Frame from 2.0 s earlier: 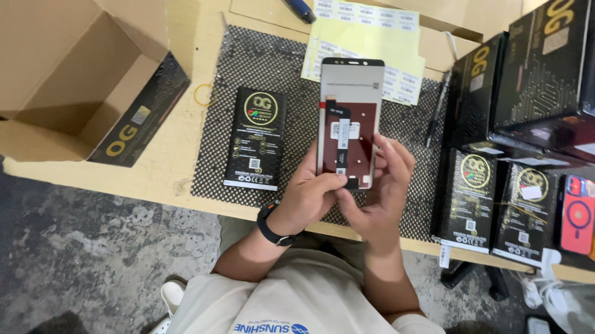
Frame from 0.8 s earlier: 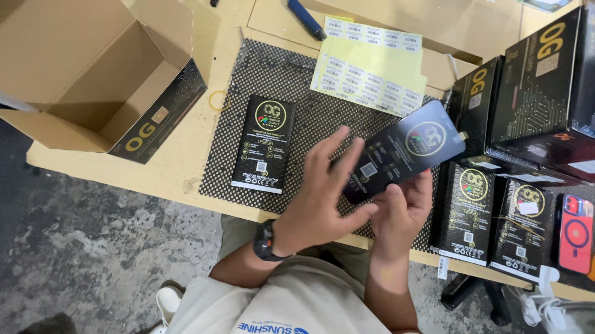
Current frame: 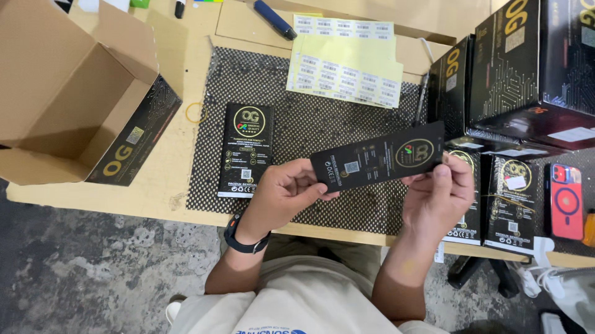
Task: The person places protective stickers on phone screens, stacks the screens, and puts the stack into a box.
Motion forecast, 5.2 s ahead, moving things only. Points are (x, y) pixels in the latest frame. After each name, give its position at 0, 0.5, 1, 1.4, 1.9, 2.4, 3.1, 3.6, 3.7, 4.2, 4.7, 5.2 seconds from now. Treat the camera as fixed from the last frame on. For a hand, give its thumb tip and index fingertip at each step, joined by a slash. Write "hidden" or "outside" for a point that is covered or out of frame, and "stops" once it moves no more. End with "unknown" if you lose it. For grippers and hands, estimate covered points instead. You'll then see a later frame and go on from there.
phone screen with flex cable: (377, 158) (376, 160) (377, 147) (403, 186) (417, 189) (422, 197) (427, 211) (427, 214) (427, 215) (432, 225) (430, 240) (431, 243)
clear printed protective film: (377, 158) (376, 160) (332, 224) (376, 252) (363, 263) (363, 273) (359, 281) (358, 284) (357, 284) (351, 283) stops
left hand: (330, 194)/(335, 176) (331, 203)/(328, 193) (322, 195)/(301, 194) (321, 207)/(325, 191) (311, 204)/(309, 178) (306, 216)/(306, 189) (304, 227)/(300, 197) (303, 225)/(299, 201) (303, 225)/(299, 201) (305, 223)/(297, 200) (298, 227)/(293, 202) (292, 227)/(289, 207)
right hand: (445, 173)/(445, 167) (432, 167)/(429, 178) (353, 278)/(354, 280) (455, 276)/(465, 289) (469, 269)/(465, 290) (466, 282)/(470, 298) (485, 297)/(468, 304) (472, 303)/(469, 308) (475, 306)/(470, 308) (470, 284)/(467, 312) (472, 318)/(460, 325) (468, 302)/(457, 324)

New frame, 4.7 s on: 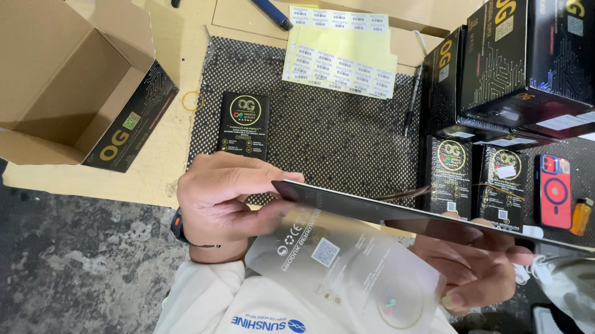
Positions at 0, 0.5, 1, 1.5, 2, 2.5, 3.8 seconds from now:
phone screen with flex cable: (426, 222) (426, 225) (398, 177) (378, 163) (353, 138) (351, 140) (349, 142)
clear printed protective film: (348, 267) (348, 267) (347, 252) (345, 234) (348, 188) stops
left hand: (297, 207)/(292, 181) (291, 207)/(288, 186) (295, 194)/(290, 169) (294, 184)/(291, 159) (294, 165)/(293, 136) (292, 163)/(292, 135) (291, 168)/(289, 138)
right hand: (465, 300)/(454, 307) (462, 285)/(452, 307) (454, 264)/(454, 277) (419, 244)/(420, 241) (410, 205)/(404, 204) (408, 207)/(404, 204) (405, 206)/(402, 204)

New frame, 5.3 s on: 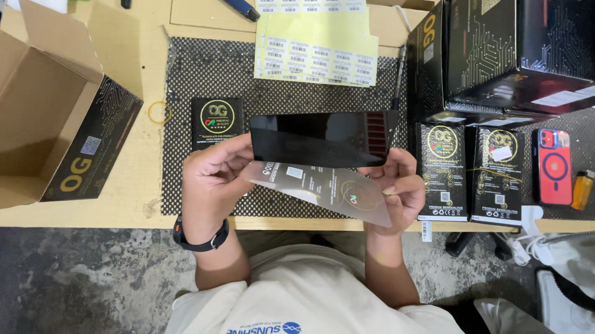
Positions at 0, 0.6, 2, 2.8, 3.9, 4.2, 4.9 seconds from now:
phone screen with flex cable: (322, 138) (328, 139) (323, 173) (316, 180) (321, 178) stops
clear printed protective film: (318, 189) (327, 160) (325, 176) (316, 182) (322, 181) (324, 174) (326, 189)
left hand: (266, 170)/(260, 141) (265, 172)/(263, 144) (261, 199)/(274, 150) (254, 165)/(270, 158) (257, 166)/(270, 165) (262, 171)/(274, 169) (260, 171)/(272, 168)
right hand: (390, 201)/(389, 198) (399, 183)/(399, 185) (390, 206)/(393, 199) (386, 203)/(386, 199) (399, 180)/(400, 182) (403, 166)/(404, 167) (407, 206)/(409, 209)

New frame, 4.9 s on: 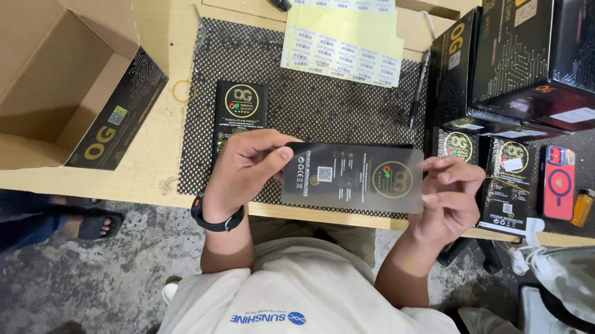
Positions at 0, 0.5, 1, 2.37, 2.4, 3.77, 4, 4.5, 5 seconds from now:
phone screen with flex cable: (349, 171) (342, 102) (345, 101) (385, 120) (385, 120) (322, 79) (325, 80) (328, 83) (311, 71)
clear printed protective film: (351, 178) (342, 102) (345, 101) (385, 120) (385, 120) hidden hidden hidden hidden
left hand: (290, 153)/(301, 152) (286, 145)/(287, 127) (283, 147)/(283, 131) (336, 177)/(324, 161) (336, 179)/(324, 162) (315, 162)/(349, 110) (314, 173)/(356, 111) (324, 178)/(358, 110) (316, 164)/(340, 93)
right hand: (428, 202)/(428, 206) (373, 209)/(374, 182) (296, 214)/(305, 137) (387, 148)/(381, 132) (388, 148)/(381, 133) (330, 186)/(319, 188) (320, 187)/(319, 195) (326, 201)/(323, 202) (315, 237)/(318, 237)

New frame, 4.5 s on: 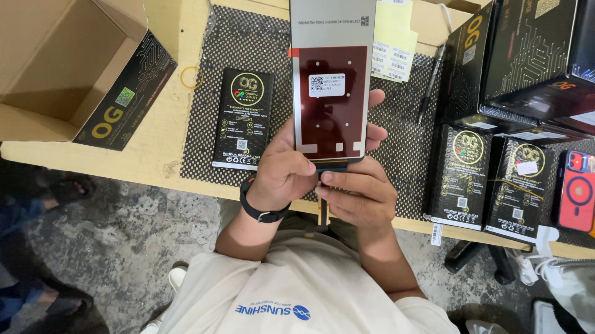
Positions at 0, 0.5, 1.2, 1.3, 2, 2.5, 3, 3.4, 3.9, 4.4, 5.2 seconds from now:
phone screen with flex cable: (331, 72) (315, 60) (323, 70) (323, 70) (326, 73) (354, 95) (364, 125) (337, 116) (343, 123) (378, 135) (393, 147)
small white barcode sticker: (437, 235) (437, 235) (437, 235) (437, 235) (437, 235) (437, 235) (437, 235) (427, 235) (455, 254) (450, 139) (405, 140)
left hand: (320, 168)/(361, 101) (314, 154)/(344, 84) (321, 154)/(350, 86) (322, 155)/(349, 89) (320, 159)/(352, 96) (338, 171)/(370, 121) (353, 190)/(375, 159) (338, 186)/(353, 142) (340, 190)/(358, 156) (355, 179)/(385, 158) (359, 185)/(362, 194)
right hand: (325, 193)/(322, 195) (311, 229)/(315, 229) (320, 230)/(330, 221) (318, 228)/(329, 220) (325, 221)/(326, 220) (357, 266)/(358, 261) (482, 265)/(472, 259) (429, 245)/(420, 245) (462, 266)/(452, 269) (469, 144)/(475, 142) (421, 140)/(429, 143)

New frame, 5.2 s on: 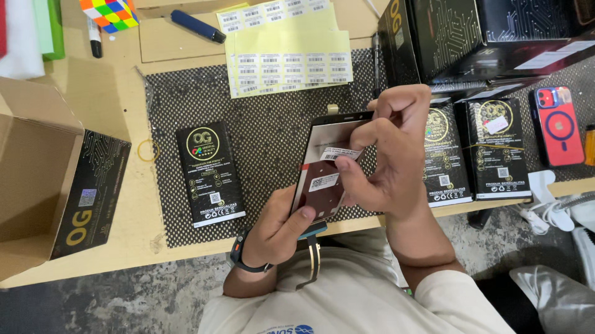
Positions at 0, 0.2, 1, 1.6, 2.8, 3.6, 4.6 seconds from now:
phone screen with flex cable: (330, 167) (329, 169) (329, 167) (328, 167) (323, 162) (328, 181) (283, 148)
small white barcode sticker: (341, 154) (339, 156) (338, 154) (336, 152) (330, 141) hidden (278, 125)
left hand: (312, 212)/(324, 215) (312, 213)/(322, 217) (313, 213)/(320, 218) (313, 212)/(321, 216) (310, 206)/(336, 190) (314, 217)/(339, 209) (289, 210)/(308, 157)
right hand: (345, 159)/(358, 155) (344, 160)/(358, 156) (340, 157)/(356, 154) (339, 154)/(356, 153) (323, 147)/(389, 141) (332, 164)/(395, 70) (366, 239)/(343, 216)

